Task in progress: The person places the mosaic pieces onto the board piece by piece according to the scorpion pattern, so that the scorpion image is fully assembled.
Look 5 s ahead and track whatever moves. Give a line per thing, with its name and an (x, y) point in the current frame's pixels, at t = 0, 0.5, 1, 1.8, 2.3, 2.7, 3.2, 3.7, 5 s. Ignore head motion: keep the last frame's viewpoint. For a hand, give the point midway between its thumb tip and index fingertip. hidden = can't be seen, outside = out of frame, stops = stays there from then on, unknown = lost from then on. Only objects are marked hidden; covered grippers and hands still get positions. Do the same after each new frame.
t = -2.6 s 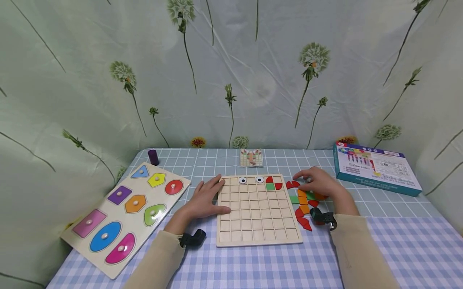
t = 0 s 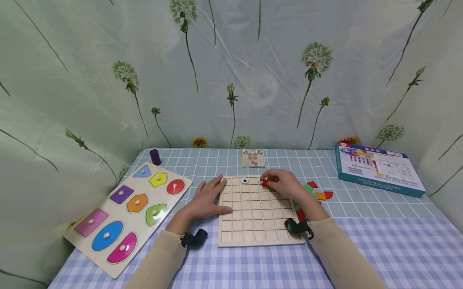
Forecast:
orange square mosaic piece: (303, 194) (303, 194) (303, 194) (303, 194) (303, 194) (303, 194) (303, 194) (301, 191) (282, 179)
right hand: (262, 182) (260, 185) (259, 187) (263, 184) (278, 176) (292, 184) (299, 194) (299, 192) (280, 177)

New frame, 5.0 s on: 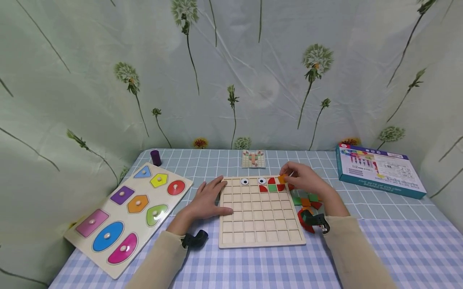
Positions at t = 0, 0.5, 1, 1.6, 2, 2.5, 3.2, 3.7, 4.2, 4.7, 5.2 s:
orange square mosaic piece: (282, 180) (269, 179) (261, 185) (256, 188) stops
red quarter-circle mosaic piece: (291, 187) (291, 187) (291, 187) (291, 187) (291, 187) (291, 187) (291, 187) (291, 187) (291, 186) (293, 184) (285, 173)
right hand: (281, 178) (267, 180) (261, 186) (257, 188) (253, 188) (255, 192) (275, 177) (287, 181) (287, 187) (290, 184) (281, 176)

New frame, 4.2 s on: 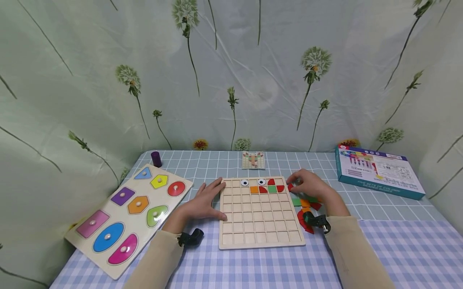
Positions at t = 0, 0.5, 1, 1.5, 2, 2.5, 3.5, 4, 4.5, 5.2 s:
red quarter-circle mosaic piece: (290, 187) (292, 184) (285, 174) (263, 176) (242, 180) (235, 182) stops
right hand: (287, 188) (289, 185) (281, 177) (259, 179) (240, 178) (232, 180) (232, 182) (247, 176) (271, 177) (296, 177)

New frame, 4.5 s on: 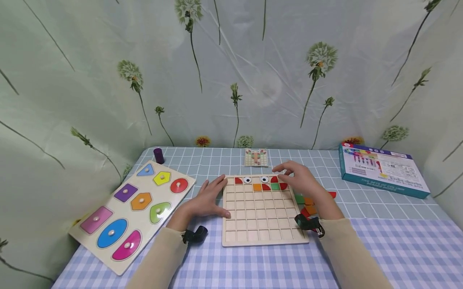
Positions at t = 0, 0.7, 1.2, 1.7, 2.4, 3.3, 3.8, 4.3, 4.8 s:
red quarter-circle mosaic piece: (315, 184) (315, 184) (315, 184) (314, 183) (306, 173) (284, 175) (270, 179) (248, 183) (236, 187)
right hand: (274, 174) (300, 175) (311, 184) (311, 185) (303, 176) (282, 176) (266, 181) (245, 185) (232, 189)

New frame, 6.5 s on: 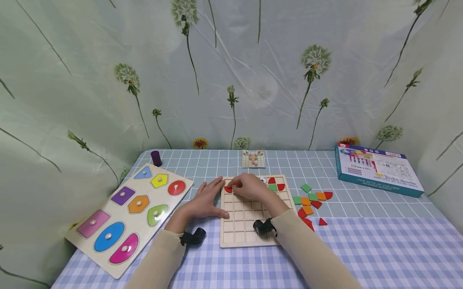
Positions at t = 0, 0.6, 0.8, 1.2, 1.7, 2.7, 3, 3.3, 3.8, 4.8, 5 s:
green square mosaic piece: (306, 188) (306, 188) (306, 188) (306, 188) (306, 188) (306, 188) (305, 187) (304, 186) (297, 181) (279, 176) (274, 177)
right hand: (228, 190) (240, 192) (250, 189) (265, 183) (282, 180) (300, 190) (300, 190) (299, 189) (294, 182) (277, 177) (272, 178)

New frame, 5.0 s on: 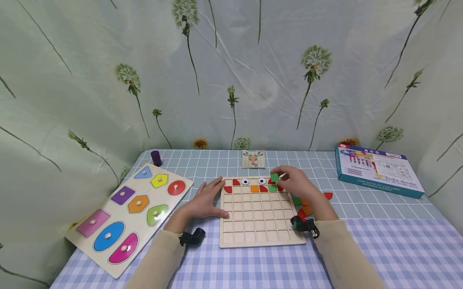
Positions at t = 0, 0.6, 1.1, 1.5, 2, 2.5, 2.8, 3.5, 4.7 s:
green square mosaic piece: (274, 177) (264, 181) (251, 186) (246, 189) (240, 189) stops
right hand: (272, 179) (263, 183) (251, 187) (244, 192) (240, 190) (236, 191) (236, 193) (257, 187) (318, 195)

